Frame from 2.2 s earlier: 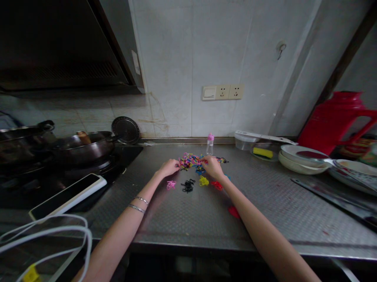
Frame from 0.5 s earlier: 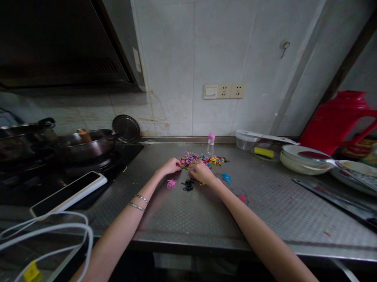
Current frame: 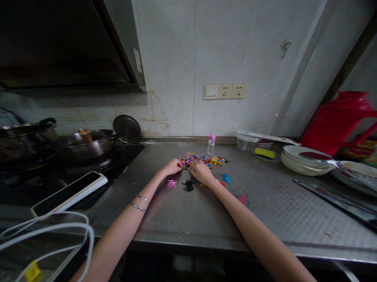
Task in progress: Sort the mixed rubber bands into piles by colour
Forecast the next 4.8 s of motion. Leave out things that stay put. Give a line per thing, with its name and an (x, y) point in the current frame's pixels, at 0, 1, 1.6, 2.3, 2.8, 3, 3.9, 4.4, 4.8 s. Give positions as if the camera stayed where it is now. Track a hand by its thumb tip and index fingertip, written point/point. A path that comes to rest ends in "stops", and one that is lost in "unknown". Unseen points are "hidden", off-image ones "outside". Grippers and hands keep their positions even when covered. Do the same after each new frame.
black rubber band: hidden hidden hidden (187, 165) (186, 166) (186, 166) (188, 180) hidden hidden
left hand: (181, 168)/(183, 170) (184, 166)/(182, 168) (183, 163)/(182, 165) (189, 165)/(183, 171) (188, 167)/(184, 171) (188, 167)/(184, 171) (188, 181)/(188, 181) (189, 170)/(187, 173) (190, 165)/(188, 168)
right hand: (192, 170)/(190, 169) (189, 168)/(190, 169) (192, 165)/(190, 166) (192, 168)/(191, 168) (192, 168)/(190, 168) (191, 168)/(190, 169) (197, 173)/(193, 176) (202, 160)/(197, 160) (213, 161)/(209, 158)

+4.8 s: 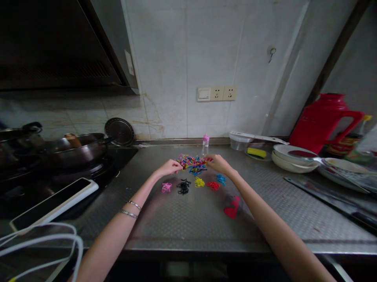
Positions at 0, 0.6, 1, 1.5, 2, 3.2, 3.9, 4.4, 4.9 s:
red rubber band: hidden hidden hidden (194, 173) (195, 175) (213, 174) hidden hidden hidden
left hand: (184, 168)/(183, 171) (196, 171)/(196, 173) (195, 172)/(195, 174) (194, 175)/(193, 175) (195, 175)/(194, 175) (212, 173)/(214, 174) (186, 157)/(186, 158) (176, 156)/(175, 156) (173, 157)/(174, 157)
right hand: (208, 163)/(203, 160) (215, 162)/(211, 159) (217, 162)/(213, 161) (217, 163)/(213, 162) (217, 163)/(213, 162) (220, 163)/(216, 161) (217, 165)/(215, 165) stops

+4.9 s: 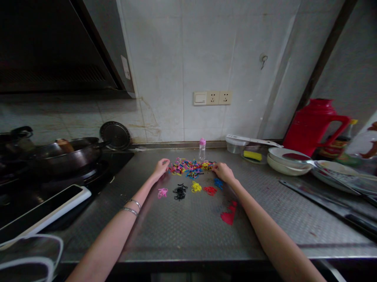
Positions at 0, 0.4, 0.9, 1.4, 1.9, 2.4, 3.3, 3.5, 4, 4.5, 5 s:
black rubber band: (212, 168) (214, 168) (208, 171) (185, 186) hidden hidden hidden hidden hidden hidden hidden
black rubber band: hidden hidden hidden hidden hidden hidden (172, 171) (172, 171) (180, 182) (183, 188) hidden
left hand: (170, 161)/(170, 161) (171, 162)/(171, 162) (171, 163)/(172, 164) (172, 169)/(173, 170) (175, 171)/(175, 171) (175, 171)/(175, 172) (171, 172)/(173, 173) (170, 171)/(173, 172) (179, 182)/(179, 182) (182, 188)/(183, 189) (181, 171)/(179, 175)
right hand: (214, 169)/(214, 170) (216, 168)/(215, 169) (208, 172)/(207, 173) (187, 186)/(186, 187) (197, 174)/(195, 175) (201, 173)/(200, 174) (203, 174)/(201, 176) (203, 174)/(201, 175) stops

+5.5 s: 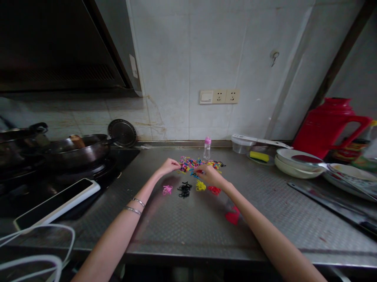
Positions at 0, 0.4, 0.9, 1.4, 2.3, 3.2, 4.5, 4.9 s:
yellow rubber band: hidden (178, 171) (179, 170) (199, 180) hidden hidden hidden hidden
left hand: (181, 167)/(181, 168) (177, 172)/(178, 172) (178, 170)/(179, 172) (198, 181)/(200, 182) (184, 169)/(185, 170) (182, 172)/(183, 173) (194, 171)/(195, 172) (183, 165)/(184, 167)
right hand: (198, 173)/(193, 172) (194, 180)/(187, 178) (209, 168)/(204, 168) (220, 168)/(216, 167) (221, 170)/(216, 168) (208, 174)/(201, 172) (206, 175)/(201, 174) (203, 175)/(200, 176)

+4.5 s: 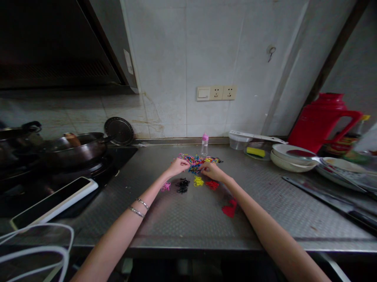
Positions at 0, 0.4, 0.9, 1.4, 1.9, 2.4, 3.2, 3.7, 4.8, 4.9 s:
pink rubber band: hidden hidden (198, 171) (200, 169) (188, 169) (169, 181) hidden hidden hidden hidden
blue rubber band: hidden hidden hidden hidden hidden hidden (188, 170) (188, 172) (218, 176) (220, 177)
left hand: (192, 167)/(192, 169) (181, 162)/(182, 164) (181, 162)/(181, 164) (180, 162)/(181, 164) (177, 159)/(178, 161) (177, 159)/(178, 161) (189, 171)/(188, 170) (188, 170)/(189, 171) (218, 176)/(219, 177) (219, 176)/(220, 175)
right hand: (204, 171)/(198, 170) (201, 172)/(198, 172) (200, 171)/(199, 173) (201, 169)/(200, 171) (189, 170)/(187, 171) (173, 181)/(169, 183) (217, 165)/(212, 165) (216, 166)/(211, 166) (220, 165)/(215, 164) (220, 165)/(215, 164)

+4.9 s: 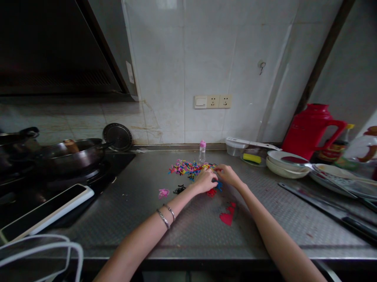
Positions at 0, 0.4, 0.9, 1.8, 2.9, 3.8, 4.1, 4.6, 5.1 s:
blue rubber band: hidden hidden (197, 177) (217, 177) hidden hidden hidden hidden hidden
left hand: (217, 183)/(218, 182) (192, 167)/(193, 168) (178, 168)/(180, 168) (190, 179)/(193, 179) (191, 175)/(193, 177) (200, 169)/(202, 168) (180, 166)/(182, 164) (181, 169)/(183, 166) (183, 172)/(186, 171)
right hand: (218, 171)/(213, 171) (212, 174)/(207, 173) (201, 178)/(196, 178) (219, 176)/(214, 174) (219, 175)/(215, 174) (220, 174)/(214, 173) (211, 175)/(205, 174) (203, 178)/(197, 178) (202, 176)/(197, 177)

